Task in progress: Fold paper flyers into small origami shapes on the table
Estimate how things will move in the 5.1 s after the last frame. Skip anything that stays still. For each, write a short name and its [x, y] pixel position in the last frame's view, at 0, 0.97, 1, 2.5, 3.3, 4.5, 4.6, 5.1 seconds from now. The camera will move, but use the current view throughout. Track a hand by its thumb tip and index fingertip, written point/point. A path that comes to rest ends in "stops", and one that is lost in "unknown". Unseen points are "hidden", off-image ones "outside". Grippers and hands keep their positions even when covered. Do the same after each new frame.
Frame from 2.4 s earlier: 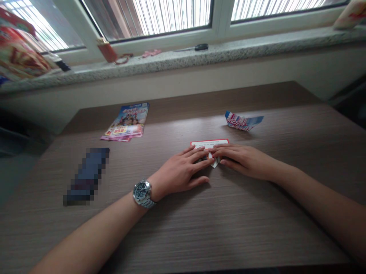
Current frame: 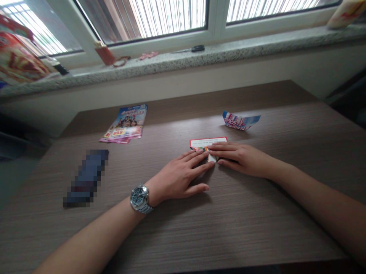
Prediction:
left hand: [209, 189]/[214, 163] [210, 186]/[215, 165] [210, 186]/[215, 165] [211, 184]/[216, 163] [210, 182]/[216, 163] [206, 176]/[215, 164] [206, 174]/[214, 164] [203, 169]/[211, 161]
right hand: [221, 163]/[208, 155] [221, 163]/[207, 154] [222, 163]/[207, 154] [222, 160]/[212, 156] [222, 165]/[208, 158] [214, 163]/[208, 156] stops

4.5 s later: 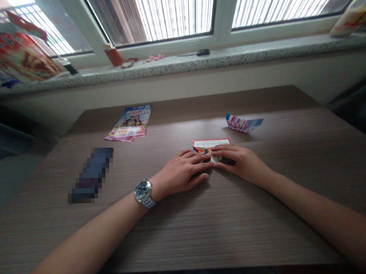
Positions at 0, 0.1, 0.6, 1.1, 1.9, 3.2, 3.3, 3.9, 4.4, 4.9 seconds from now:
partly folded paper flyer with red border: [212, 151] [212, 151] [212, 151] [212, 151] [212, 151] [211, 151] [211, 151] [209, 151] [208, 154] [201, 154]
left hand: [208, 177]/[217, 165] [208, 174]/[216, 165] [205, 170]/[213, 162] [203, 166]/[209, 161] [198, 161]/[206, 154] [207, 176]/[214, 161] [207, 178]/[214, 162] [208, 175]/[214, 162] [207, 175]/[213, 160] [208, 172]/[211, 155]

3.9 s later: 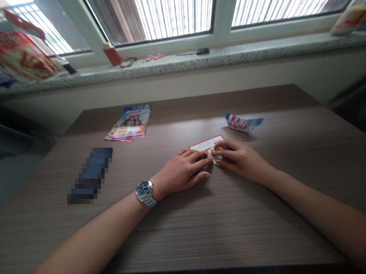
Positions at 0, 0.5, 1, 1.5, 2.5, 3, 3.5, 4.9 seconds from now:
partly folded paper flyer with red border: [209, 151] [208, 153] [201, 154] [208, 163] [212, 163] stops
left hand: [209, 175]/[215, 161] [207, 174]/[214, 159] [208, 171]/[211, 155] [208, 177]/[215, 160] [212, 182]/[217, 161] stops
right hand: [218, 161]/[212, 156] [222, 162]/[212, 159] [220, 160]/[211, 155] [224, 159]/[214, 155] [218, 148]/[221, 149] [219, 156]/[222, 156] [223, 170]/[227, 169] [224, 172]/[228, 170]

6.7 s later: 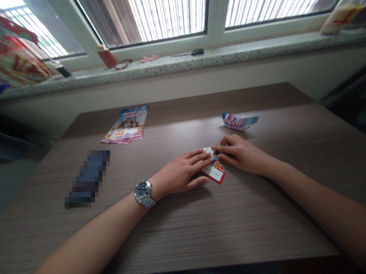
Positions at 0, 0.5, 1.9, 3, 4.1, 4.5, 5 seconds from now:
partly folded paper flyer with red border: [209, 163] [209, 163] [208, 163] [207, 163] [205, 157] stops
left hand: [208, 181]/[216, 161] [209, 182]/[216, 161] [208, 174]/[209, 153] [201, 166]/[197, 152] [206, 172]/[207, 154] [202, 170]/[206, 155] [202, 169]/[205, 157]
right hand: [219, 158]/[210, 150] [217, 159]/[209, 149] [214, 168]/[205, 147] [214, 167]/[205, 148] [216, 166]/[205, 152] [217, 168]/[205, 158] [216, 169]/[205, 159]

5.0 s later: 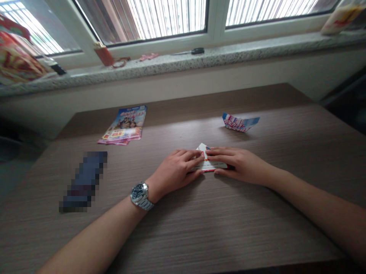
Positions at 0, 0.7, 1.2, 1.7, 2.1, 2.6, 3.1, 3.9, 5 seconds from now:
left hand: [202, 172]/[206, 159] [205, 173]/[208, 162] [203, 167]/[206, 161] [202, 162]/[205, 156] [202, 165]/[207, 159] [202, 170]/[209, 162] [202, 170]/[209, 160] [204, 172]/[210, 161] [210, 176]/[212, 162]
right hand: [217, 171]/[206, 162] [218, 167]/[208, 165] [216, 166]/[208, 163] [215, 163]/[208, 160] [217, 168]/[206, 162] stops

